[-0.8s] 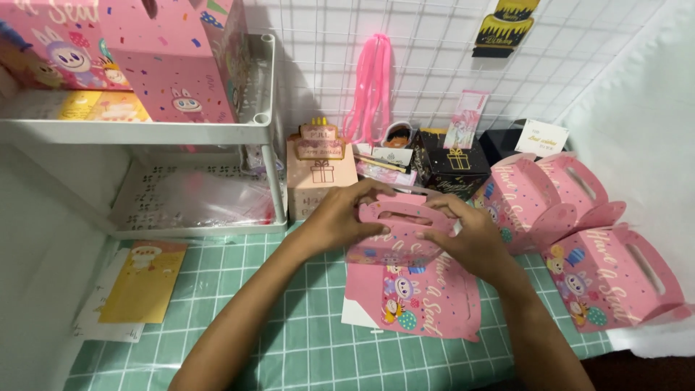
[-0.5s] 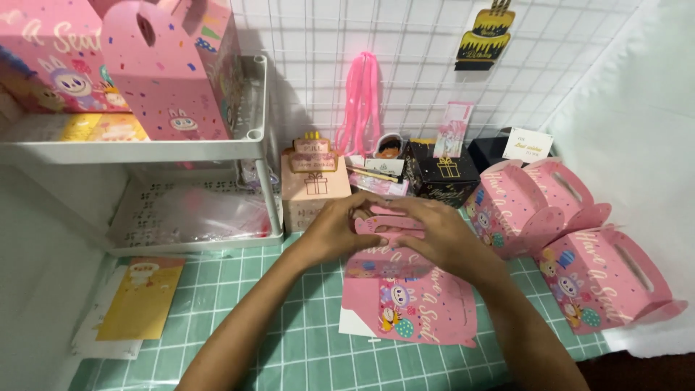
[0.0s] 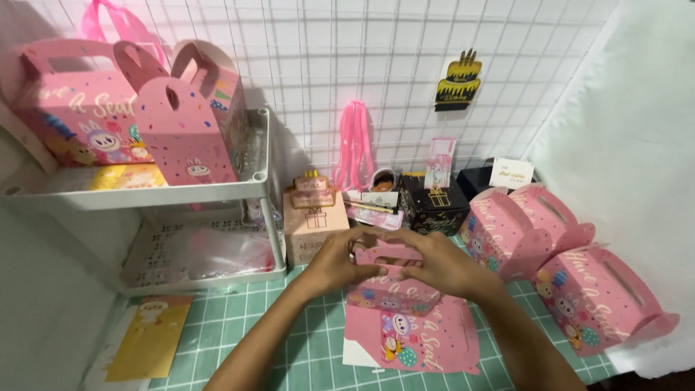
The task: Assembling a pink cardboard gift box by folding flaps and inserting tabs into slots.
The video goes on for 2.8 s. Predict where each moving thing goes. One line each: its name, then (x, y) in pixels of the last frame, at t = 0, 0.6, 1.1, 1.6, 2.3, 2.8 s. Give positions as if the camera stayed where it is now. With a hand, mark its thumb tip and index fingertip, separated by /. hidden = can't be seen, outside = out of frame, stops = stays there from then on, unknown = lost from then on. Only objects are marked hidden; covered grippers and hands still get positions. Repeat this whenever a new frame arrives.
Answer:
pink cardboard gift box: (391, 276) (385, 274) (386, 265) (397, 257) stops
left hand: (376, 271)/(384, 233) (371, 270)/(380, 242) (376, 259)/(380, 246) (392, 255)/(377, 270) (383, 251)/(371, 265) (377, 260)/(358, 275)
right hand: (402, 275)/(384, 241) (401, 274)/(392, 243) (410, 262)/(401, 228) (414, 257)/(425, 239) (412, 253)/(426, 234) (406, 269)/(410, 253)

